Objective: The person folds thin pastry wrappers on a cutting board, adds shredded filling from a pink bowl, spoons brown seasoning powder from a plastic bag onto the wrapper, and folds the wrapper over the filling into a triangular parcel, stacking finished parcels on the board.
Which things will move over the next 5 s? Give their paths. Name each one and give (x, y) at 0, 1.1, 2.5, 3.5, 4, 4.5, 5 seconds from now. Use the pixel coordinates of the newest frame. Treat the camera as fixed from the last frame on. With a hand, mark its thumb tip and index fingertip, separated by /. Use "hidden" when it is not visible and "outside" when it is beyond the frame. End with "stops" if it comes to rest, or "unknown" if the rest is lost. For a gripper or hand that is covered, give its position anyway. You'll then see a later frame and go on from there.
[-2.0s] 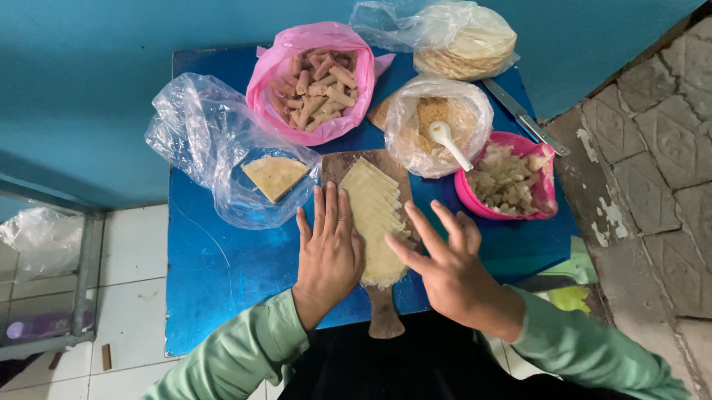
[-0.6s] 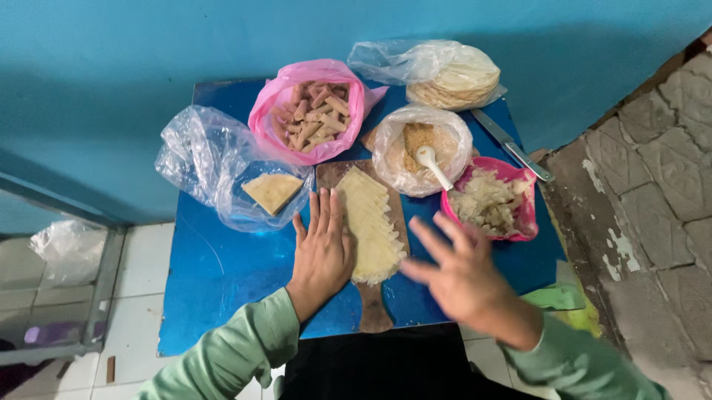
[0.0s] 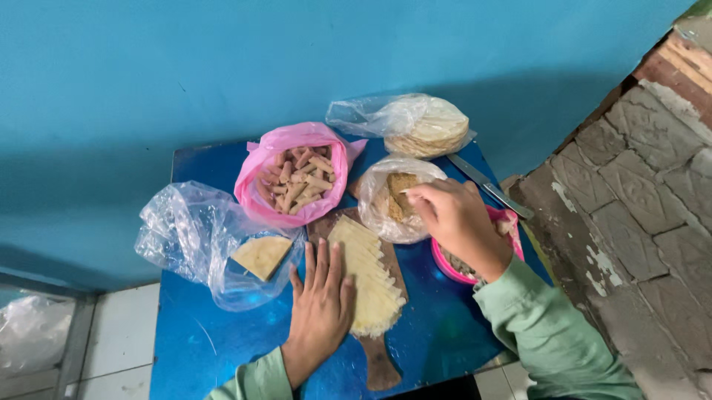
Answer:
white plastic spoon: (409, 192) (406, 259) (403, 213) stops
left hand: (350, 281)/(335, 243) (346, 317)/(335, 297) (354, 309)/(345, 303) (370, 320)/(371, 311) (371, 328)/(379, 316) (371, 323)/(373, 315) (368, 323)/(362, 313)
right hand: (416, 202)/(413, 196) (435, 245)/(423, 245) (402, 300)/(403, 290) (400, 311)/(392, 286) (407, 313)/(405, 295) (394, 329)/(383, 313) (388, 327)/(384, 315)

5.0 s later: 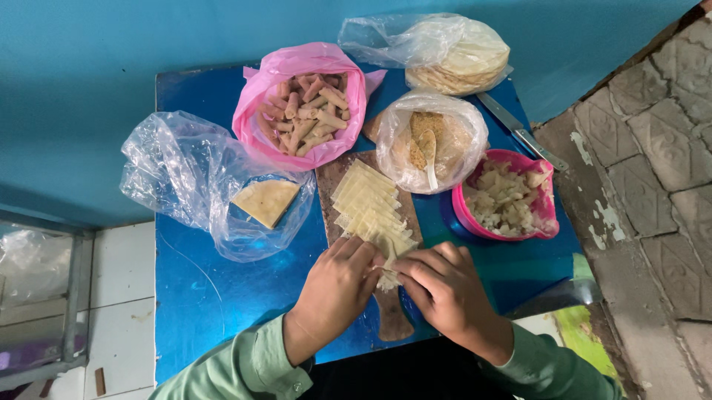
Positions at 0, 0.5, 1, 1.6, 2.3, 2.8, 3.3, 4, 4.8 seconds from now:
thin pastry wrapper: (388, 263) (388, 263) (386, 266) (389, 260) (381, 256) (382, 257) (381, 254) (377, 252) (372, 231)
left hand: (379, 272)/(373, 262) (378, 275)/(383, 266) (388, 301)/(383, 261) (381, 275)/(377, 264) (378, 268)/(372, 261) (378, 273)/(376, 262) (370, 269)/(376, 259) (374, 266)/(369, 259) (373, 253)/(362, 237)
right hand: (400, 278)/(397, 266) (397, 273)/(396, 265) (409, 287)/(395, 268) (399, 268)/(394, 252) (392, 264)/(396, 256) (394, 269)/(392, 261) (392, 265)/(391, 258) (388, 259)/(390, 252) (396, 250)/(380, 225)

